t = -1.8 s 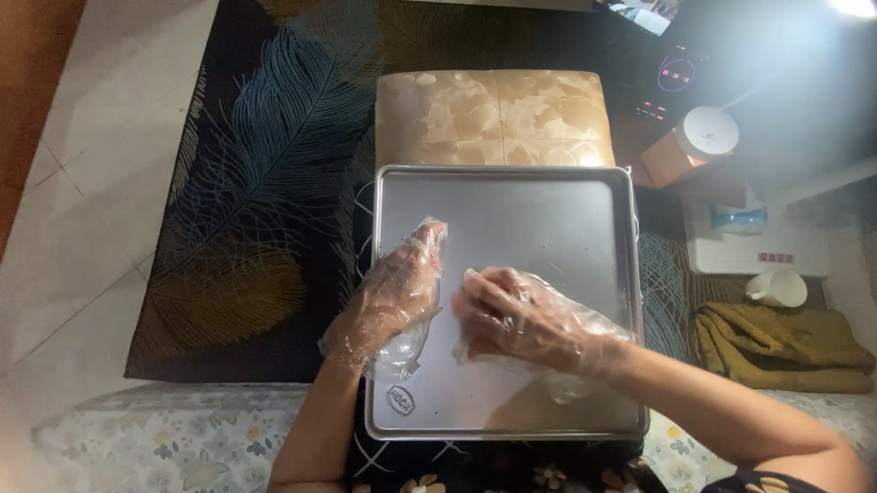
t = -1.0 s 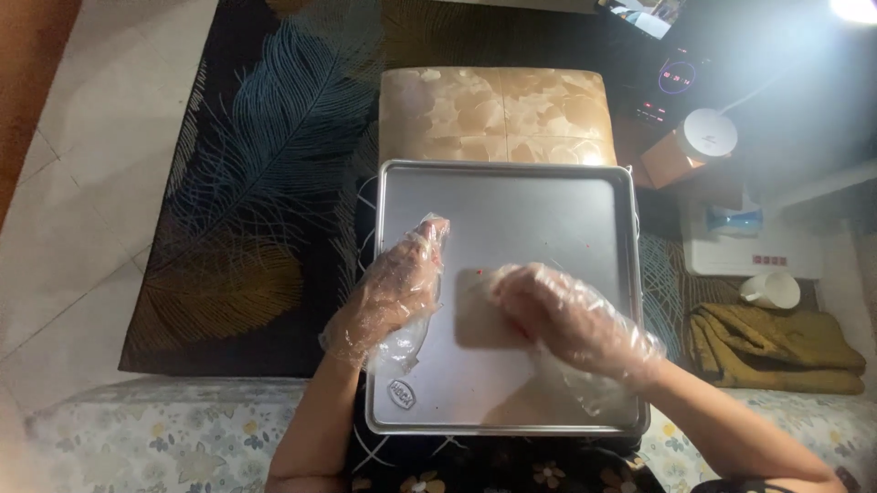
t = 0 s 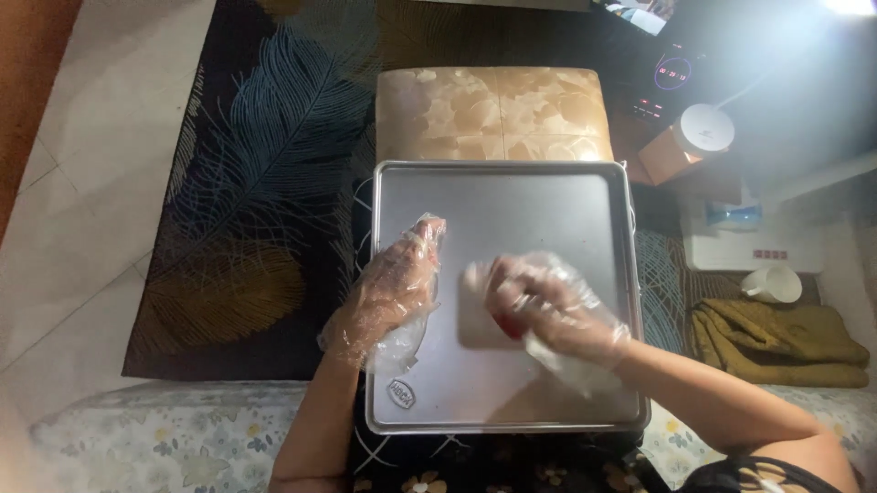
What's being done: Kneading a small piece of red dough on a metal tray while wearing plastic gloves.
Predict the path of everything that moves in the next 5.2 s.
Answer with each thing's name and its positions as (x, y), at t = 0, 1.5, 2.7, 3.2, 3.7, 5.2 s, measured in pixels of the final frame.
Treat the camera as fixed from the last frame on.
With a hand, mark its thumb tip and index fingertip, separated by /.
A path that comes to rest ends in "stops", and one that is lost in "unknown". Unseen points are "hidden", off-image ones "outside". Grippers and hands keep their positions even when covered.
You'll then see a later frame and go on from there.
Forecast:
red dough: (510, 312) hidden hidden hidden (464, 300) hidden
left hand: (440, 260)/(437, 251) (527, 315)/(536, 299) (500, 291)/(493, 285) (511, 310)/(488, 302) (427, 280)/(448, 257) (443, 258)/(444, 229)
right hand: (495, 308)/(485, 315) (539, 296)/(536, 284) (539, 307)/(540, 288) (541, 298)/(538, 285) (482, 343)/(454, 292) (485, 304)/(500, 304)

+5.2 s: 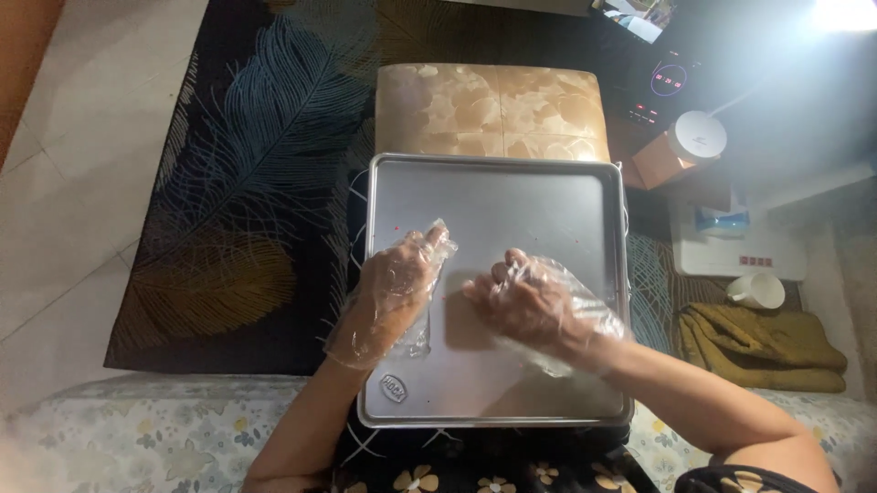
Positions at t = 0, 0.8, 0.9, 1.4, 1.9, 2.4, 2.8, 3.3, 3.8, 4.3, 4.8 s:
red dough: hidden (484, 320) (488, 318) (496, 316) (503, 315) (510, 313) (485, 320) (478, 304) (484, 308) (490, 311) (484, 307)
left hand: (439, 258)/(441, 228) (484, 215)/(467, 186) (486, 201)/(473, 175) (463, 177)/(456, 139) (468, 179)/(443, 132) (472, 221)/(487, 188) (439, 259)/(444, 259) (428, 259)/(440, 250) stops
right hand: (480, 305)/(495, 305) (440, 350)/(473, 268) (450, 329)/(468, 285) (429, 337)/(427, 337) (433, 333)/(436, 315) (426, 411)/(413, 390) (472, 350)/(479, 322) (476, 358)/(464, 310) (476, 328)/(463, 343) (483, 328)/(478, 320) (511, 311)/(480, 297)

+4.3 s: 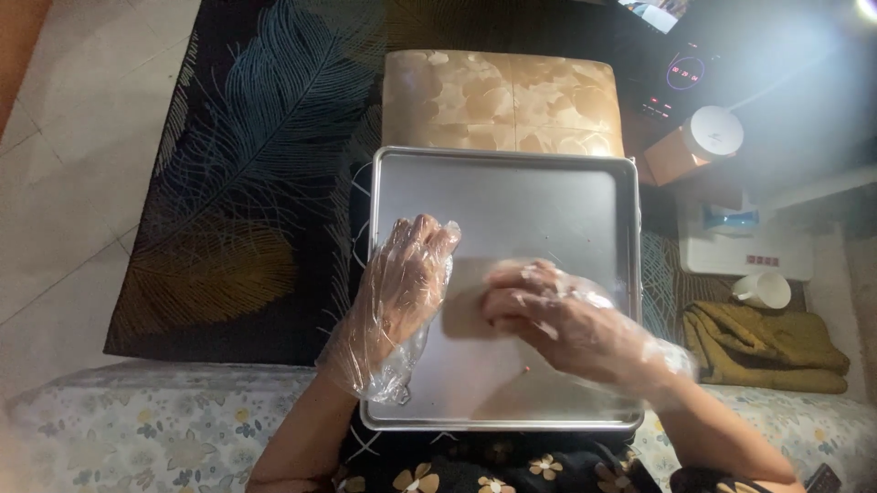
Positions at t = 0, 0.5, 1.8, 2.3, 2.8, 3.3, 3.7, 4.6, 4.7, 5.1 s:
red dough: (504, 310) (496, 304) hidden (493, 299) (484, 311) (497, 291) (490, 293) (495, 303) (506, 305) (484, 306)
left hand: (432, 255)/(452, 247) (436, 254)/(453, 247) (439, 258)/(452, 242) (436, 269)/(451, 257) (440, 257)/(453, 248) (433, 260)/(450, 249) (431, 256)/(448, 249) (443, 260)/(456, 247) (442, 261)/(455, 245) (442, 270)/(452, 235)
right hand: (496, 328)/(490, 319) (523, 309)/(491, 294) (470, 334)/(486, 334) (464, 333)/(476, 304) (487, 334)/(487, 308) (508, 322)/(491, 258) (511, 301)/(493, 279) (474, 313)/(473, 305) (495, 312)/(485, 319) (470, 332)/(472, 289)

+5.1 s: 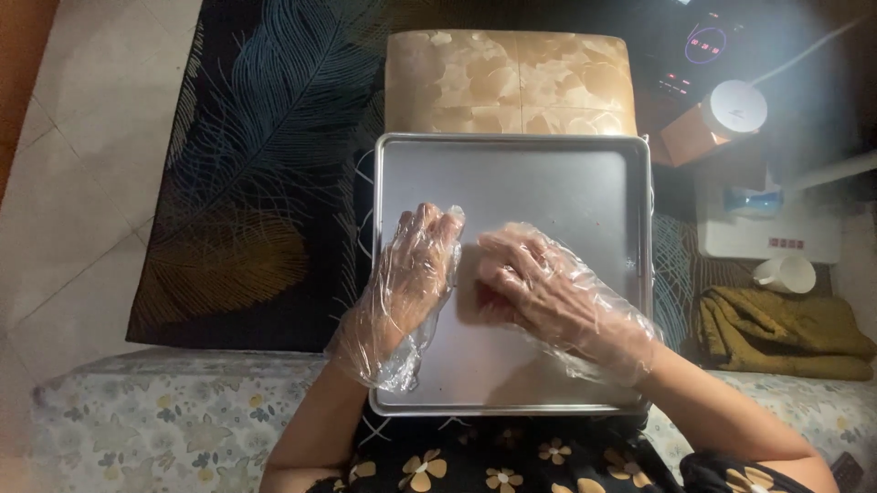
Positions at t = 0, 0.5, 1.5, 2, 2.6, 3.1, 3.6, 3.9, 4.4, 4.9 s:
red dough: (491, 292) (503, 292) (527, 291) stops
square metal tray: (513, 271) (513, 271) (513, 271) (509, 273) (512, 283) (519, 291) (525, 303) (528, 301) (523, 301) (524, 294)
black cushion with white lines: (502, 427) (502, 427) (502, 427) (500, 445) (504, 453) (502, 460) (517, 472) (518, 466) (513, 463) (506, 444)
left hand: (447, 256)/(457, 220) (461, 240)/(461, 232) (336, 288)/(330, 264) (352, 325)/(339, 294) (328, 282)/(328, 253) (393, 158)/(400, 155) (405, 179)/(412, 191) (403, 180)/(410, 181) (411, 182)/(415, 180) (404, 177)/(409, 190)
right hand: (475, 318)/(477, 275) (482, 333)/(460, 290) (683, 262)/(665, 251) (668, 325)/(646, 304) (723, 297)/(710, 301) (678, 174)/(662, 171) (664, 210)/(656, 186) (658, 202)/(656, 186) (672, 180)/(648, 178) (667, 30)/(661, 20)

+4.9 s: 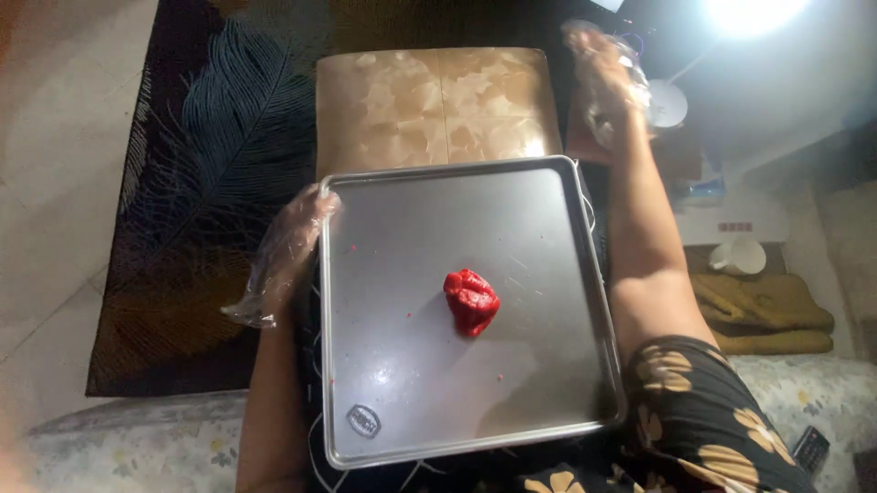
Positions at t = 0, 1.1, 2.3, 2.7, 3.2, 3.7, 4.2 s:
red dough: (471, 301) (471, 301) (476, 293) (473, 288) (469, 282) hidden hidden
left hand: (330, 202)/(340, 214) (310, 195)/(318, 162) (397, 299)/(370, 238) (398, 299)/(375, 238) (386, 301)/(366, 241) (386, 302)/(364, 240) (378, 290)/(352, 228)
right hand: (574, 45)/(571, 37) (636, 132)/(627, 104) (454, 303)/(436, 275) (443, 308)/(462, 284) (442, 306)/(418, 275) (416, 332)/(413, 290) (446, 315)/(431, 286)

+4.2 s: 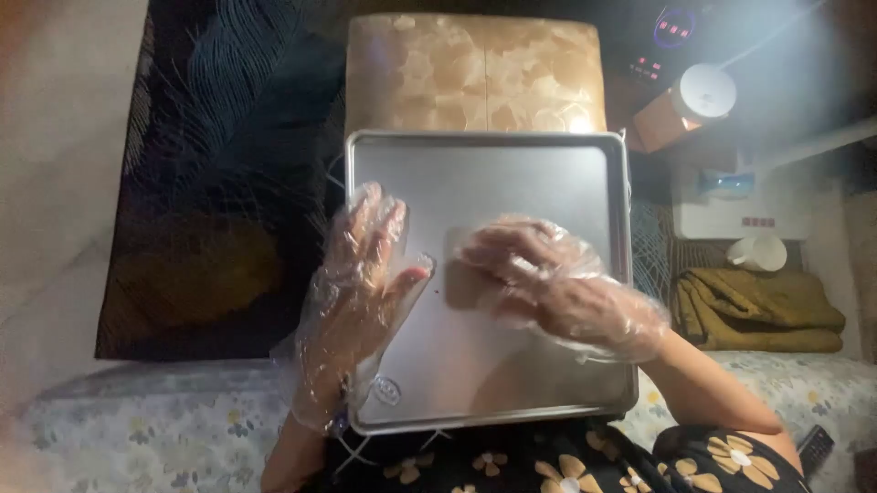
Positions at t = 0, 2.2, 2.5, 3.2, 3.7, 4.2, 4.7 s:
red dough: hidden (499, 241) (499, 241) (499, 241) (499, 241) (480, 242) (494, 236)
black cushion with white lines: (480, 438) (484, 437) (486, 442) (491, 460) (489, 453) stops
left hand: (429, 270)/(400, 202) (316, 345)/(330, 320) (343, 366)/(326, 327) (340, 407)/(329, 365) (301, 342)/(274, 270) (390, 328)/(338, 242) (396, 323)/(339, 240)
right hand: (495, 298)/(478, 266) (651, 304)/(587, 315) (626, 344)/(611, 301) (647, 348)/(626, 339) (537, 345)/(505, 264) (471, 276)/(466, 229) (490, 228)/(465, 216)

